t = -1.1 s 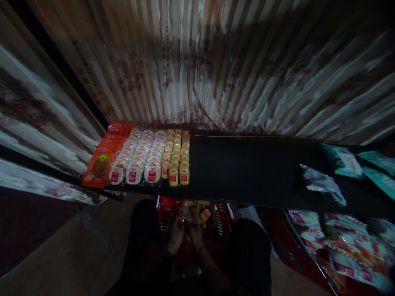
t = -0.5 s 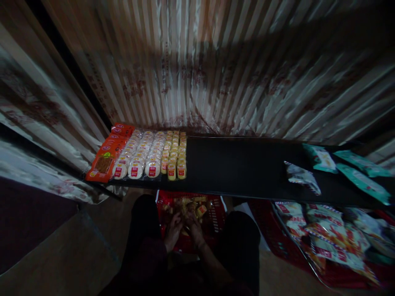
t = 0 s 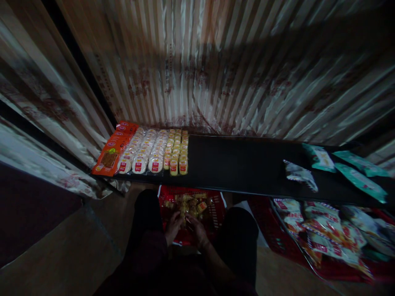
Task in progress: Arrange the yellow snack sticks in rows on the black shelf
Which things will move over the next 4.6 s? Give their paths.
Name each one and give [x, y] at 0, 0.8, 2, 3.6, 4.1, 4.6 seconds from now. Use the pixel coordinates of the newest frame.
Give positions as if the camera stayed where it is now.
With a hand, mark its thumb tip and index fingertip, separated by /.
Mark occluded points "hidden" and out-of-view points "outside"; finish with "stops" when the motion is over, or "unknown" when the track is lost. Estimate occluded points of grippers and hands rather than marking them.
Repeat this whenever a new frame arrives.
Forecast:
left hand: [185, 216]/[183, 212] [181, 217]/[180, 216] [172, 210]/[178, 214] [180, 217]/[181, 215] [176, 214]/[181, 216] [177, 214]/[181, 216]

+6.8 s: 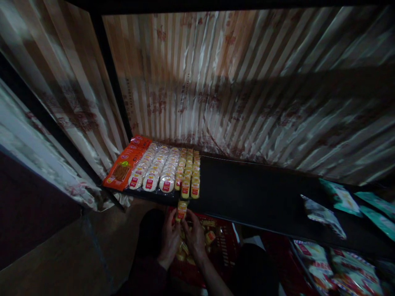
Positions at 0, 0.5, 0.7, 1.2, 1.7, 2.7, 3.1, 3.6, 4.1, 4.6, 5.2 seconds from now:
yellow snack stick pack with red label: [181, 211] [177, 202] [176, 197] [176, 191] [176, 188] [178, 189] [179, 189] [181, 188] [179, 185] hidden hidden
left hand: [179, 219]/[177, 209] [175, 212]/[174, 201] [173, 207]/[172, 196] [174, 198]/[173, 187] [174, 196]/[172, 185] [176, 194]/[174, 186] [176, 192]/[176, 185] [179, 194]/[178, 183] [182, 194]/[177, 182] [189, 191]/[187, 178] [191, 190]/[191, 176]
right hand: [184, 218]/[185, 210] [182, 213]/[181, 204] [181, 210]/[180, 198] [181, 204]/[180, 192] [180, 203]/[180, 189] [200, 189]/[204, 182] [193, 187]/[201, 180] [193, 186]/[202, 181] [194, 185]/[204, 182] [199, 181]/[204, 178] [200, 179]/[204, 176]

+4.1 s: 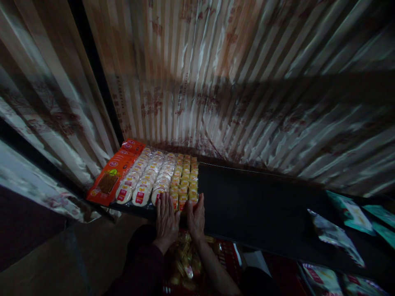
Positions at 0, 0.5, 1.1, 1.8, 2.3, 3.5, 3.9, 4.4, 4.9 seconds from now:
left hand: [177, 211]/[172, 197] [185, 208]/[183, 192] [188, 206]/[187, 190] [195, 209]/[195, 192] [196, 209]/[199, 194] stops
right hand: [191, 201]/[202, 195] [196, 195]/[202, 190] [198, 193]/[202, 188] [206, 191]/[206, 185] [205, 177]/[204, 173] [204, 172]/[198, 171] [198, 170]/[196, 173] [200, 169]/[198, 170] [204, 168]/[199, 165]

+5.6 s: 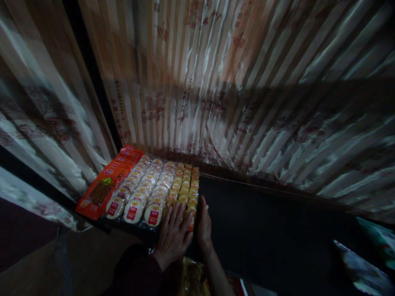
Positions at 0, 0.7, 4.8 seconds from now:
left hand: [190, 231]/[193, 213] [180, 241]/[182, 223] outside/[183, 293]
right hand: [207, 205]/[203, 197] [207, 223]/[205, 211] outside

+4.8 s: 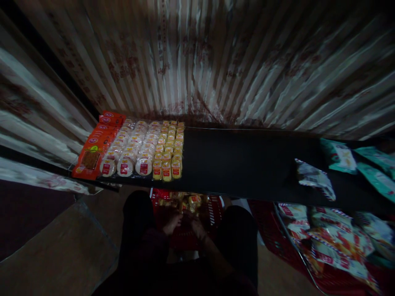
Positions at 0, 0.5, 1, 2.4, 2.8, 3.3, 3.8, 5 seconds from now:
yellow snack stick pack with red label: hidden [182, 212] [182, 229] [177, 229] [174, 226] [175, 222] [175, 224] [178, 221]
left hand: [183, 215]/[181, 212] [182, 217]/[182, 216] [179, 228]/[180, 222] [176, 226]/[177, 221] [172, 219]/[176, 220] [172, 220]/[177, 221] [172, 220]/[175, 219] [175, 223]/[177, 216]

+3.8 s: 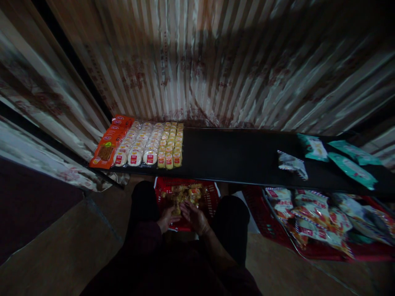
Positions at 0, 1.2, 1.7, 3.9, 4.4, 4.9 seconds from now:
yellow snack stick pack with red label: [178, 208] [180, 206] [182, 207] [186, 207] [190, 199] [193, 190]
left hand: [175, 206]/[177, 206] [178, 207]/[179, 203] [180, 208]/[181, 204] [182, 209]/[183, 206] [184, 205]/[187, 200] [189, 197]/[191, 192]
right hand: [189, 206]/[185, 201] [189, 207]/[185, 204] [187, 207]/[185, 204] [188, 210]/[187, 207] [191, 204]/[192, 199] [194, 197]/[196, 190]

